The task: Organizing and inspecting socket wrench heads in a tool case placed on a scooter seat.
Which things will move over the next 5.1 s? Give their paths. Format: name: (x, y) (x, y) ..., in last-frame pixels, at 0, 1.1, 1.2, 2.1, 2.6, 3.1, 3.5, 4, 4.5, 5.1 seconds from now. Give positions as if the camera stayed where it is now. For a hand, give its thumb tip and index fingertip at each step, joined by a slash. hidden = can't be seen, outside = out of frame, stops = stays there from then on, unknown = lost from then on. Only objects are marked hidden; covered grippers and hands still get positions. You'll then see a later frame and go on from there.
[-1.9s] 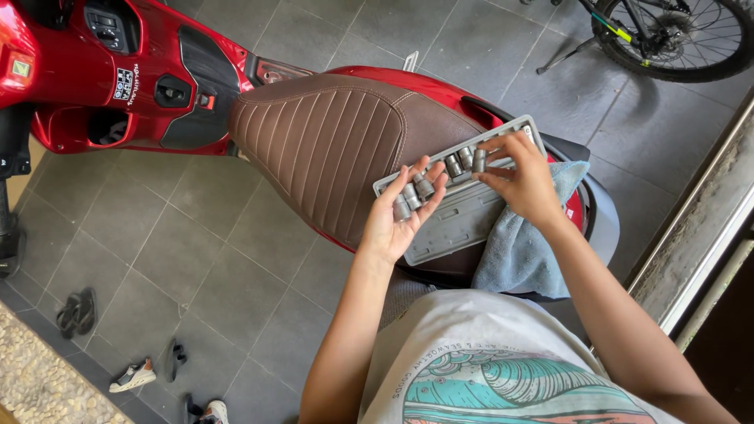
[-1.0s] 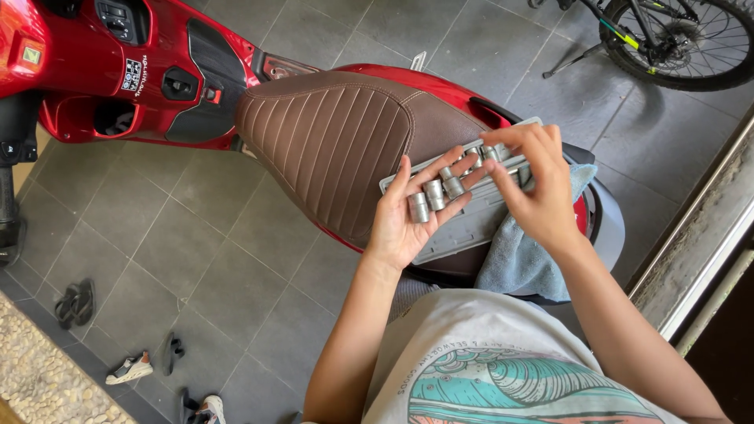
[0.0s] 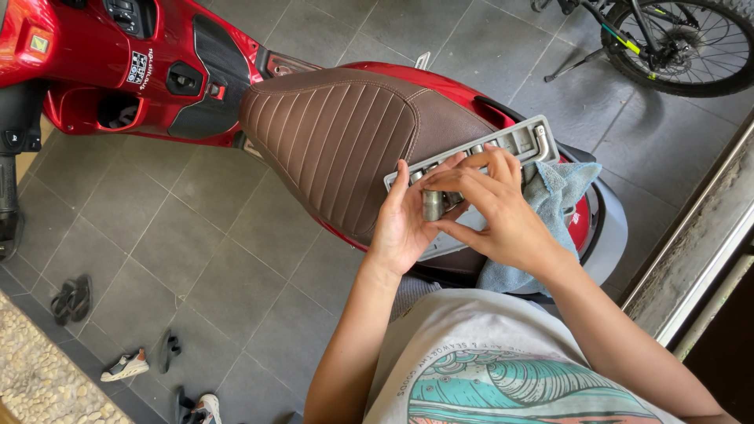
large chrome socket: (432, 205) (497, 159) (495, 160) (489, 166) (459, 159) (445, 167) stops
chrome socket: (451, 198) (436, 193) (435, 192) (428, 196) (380, 187) (378, 195) (379, 193) (385, 192) (390, 195) (398, 199)
stepped chrome socket: hidden (459, 186) (460, 186) (462, 184) (407, 174) (403, 180) (404, 179) (410, 179) (416, 182) (423, 189)
small chrome socket: (462, 160) (462, 160) (462, 160) (462, 160) (462, 160) (462, 160) (462, 160) (462, 160) (463, 161) (516, 135)
left hand: (396, 160)/(456, 157) (453, 206)/(466, 149) (458, 204)/(466, 147) (465, 206)/(465, 151) (408, 186)/(407, 145) (402, 189)/(401, 153) (404, 189)/(402, 154) (410, 189)/(411, 155) (418, 194)/(417, 157) (424, 201)/(426, 165)
right hand: (441, 230)/(433, 188) (488, 190)/(500, 146) (487, 193)/(499, 146) (484, 196)/(494, 148) (462, 179)/(462, 146) (447, 182)/(443, 156) (449, 183)/(444, 157) (491, 159)/(489, 135) (464, 179)/(459, 150) (514, 151)/(524, 122)

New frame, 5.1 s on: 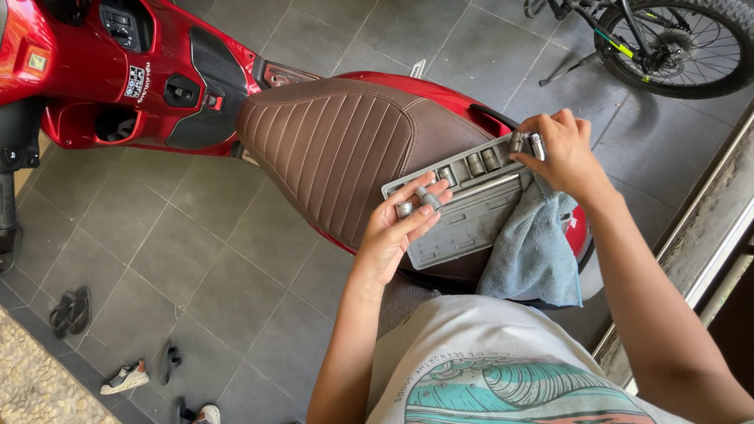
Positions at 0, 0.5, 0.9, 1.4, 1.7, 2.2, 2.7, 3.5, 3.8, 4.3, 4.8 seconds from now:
chrome socket: (404, 210) (414, 212) (419, 211) (421, 214) (426, 207) (497, 155) (468, 171) (458, 173) stops
stepped chrome socket: (429, 199) (438, 197) (443, 194) (441, 203) (421, 208) (394, 214) (397, 216) (388, 216) (389, 216) (392, 217) (400, 217)
left hand: (430, 211)/(431, 175) (378, 173)/(443, 171) (374, 171)/(447, 167) (384, 178)/(439, 177) (398, 183)/(429, 180) (383, 193)/(400, 187) (387, 196)/(405, 191) (376, 198)/(395, 191) (378, 197)/(396, 192) (381, 198)/(398, 193) (389, 198)/(407, 192)
right hand: (515, 158)/(524, 130) (509, 168)/(505, 141) (479, 165)/(474, 143) (431, 227)/(428, 202) (439, 217)/(440, 200) (495, 166)/(498, 139) (466, 183)/(464, 162) (456, 176)/(452, 162) (460, 184)/(454, 161) (457, 184)/(452, 162) (475, 168)/(471, 147)

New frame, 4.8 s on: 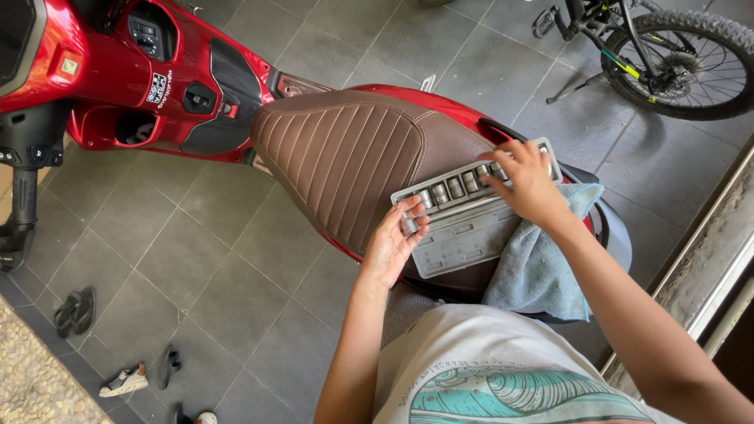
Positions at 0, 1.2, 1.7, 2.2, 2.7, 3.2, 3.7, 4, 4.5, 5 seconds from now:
stepped chrome socket: (409, 224) (433, 218) (435, 207) (436, 207) (426, 211) hidden hidden hidden hidden hidden
stepped chrome socket: (484, 174) (488, 175) (479, 171) (481, 185) (473, 188) (438, 211) (422, 207) (425, 205) (437, 206) (436, 206)
left hand: (399, 204)/(417, 200) (445, 233)/(449, 184) (453, 224)/(444, 178) (460, 222)/(447, 179) (452, 217)/(454, 183) (430, 213)/(436, 214) (415, 207)/(419, 211) (422, 205)/(425, 211) (433, 205)/(437, 210) (430, 207)/(433, 212)
right hand: (485, 179)/(481, 159) (491, 191)/(489, 163) (481, 194)/(483, 159) (476, 213)/(476, 171) (465, 217)/(471, 177) (449, 228)/(452, 187) (515, 178)/(521, 159) (505, 186)/(509, 150) (510, 184)/(504, 154) (505, 177)/(506, 169)

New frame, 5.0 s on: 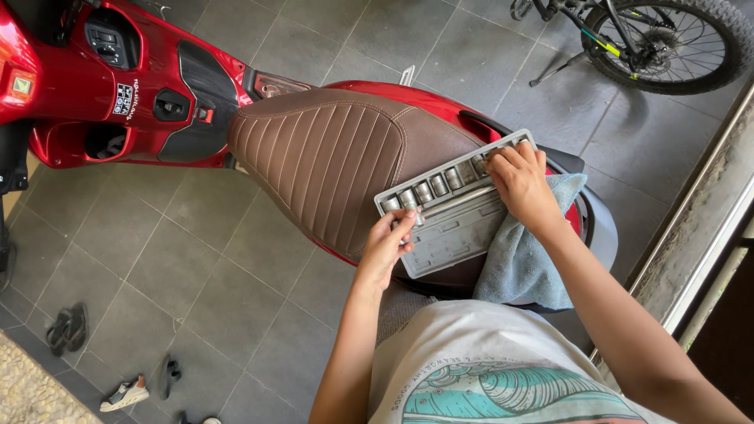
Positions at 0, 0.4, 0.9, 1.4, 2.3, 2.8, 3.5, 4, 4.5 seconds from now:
stepped chrome socket: hidden hidden hidden hidden hidden hidden (332, 244) (314, 218) hidden
stepped chrome socket: (485, 164) (484, 158) (484, 167) (469, 174) (459, 172) stops
small chrome socket: (493, 162) (493, 162) (493, 162) (493, 162) (493, 162) (489, 171) (459, 165) stops
stepped chrome socket: (416, 218) (419, 217) (419, 220) (416, 225) (415, 227) (399, 222) (339, 222) (335, 208) (372, 231)
left hand: (413, 214)/(417, 218) (416, 214)/(419, 220) (417, 218)/(423, 220) (414, 222)/(420, 224) (414, 225)/(422, 226) (394, 223)/(408, 221) (327, 229)/(344, 199) (328, 214)/(341, 195) (373, 231)/(386, 223)
right hand: (487, 176)/(488, 169) (496, 164)/(501, 163) (500, 177)/(510, 179) (480, 183)/(488, 184) (484, 186)/(478, 174) (487, 185)/(484, 153) (471, 168)/(479, 152) (444, 182)/(449, 172) (358, 250)/(357, 212)

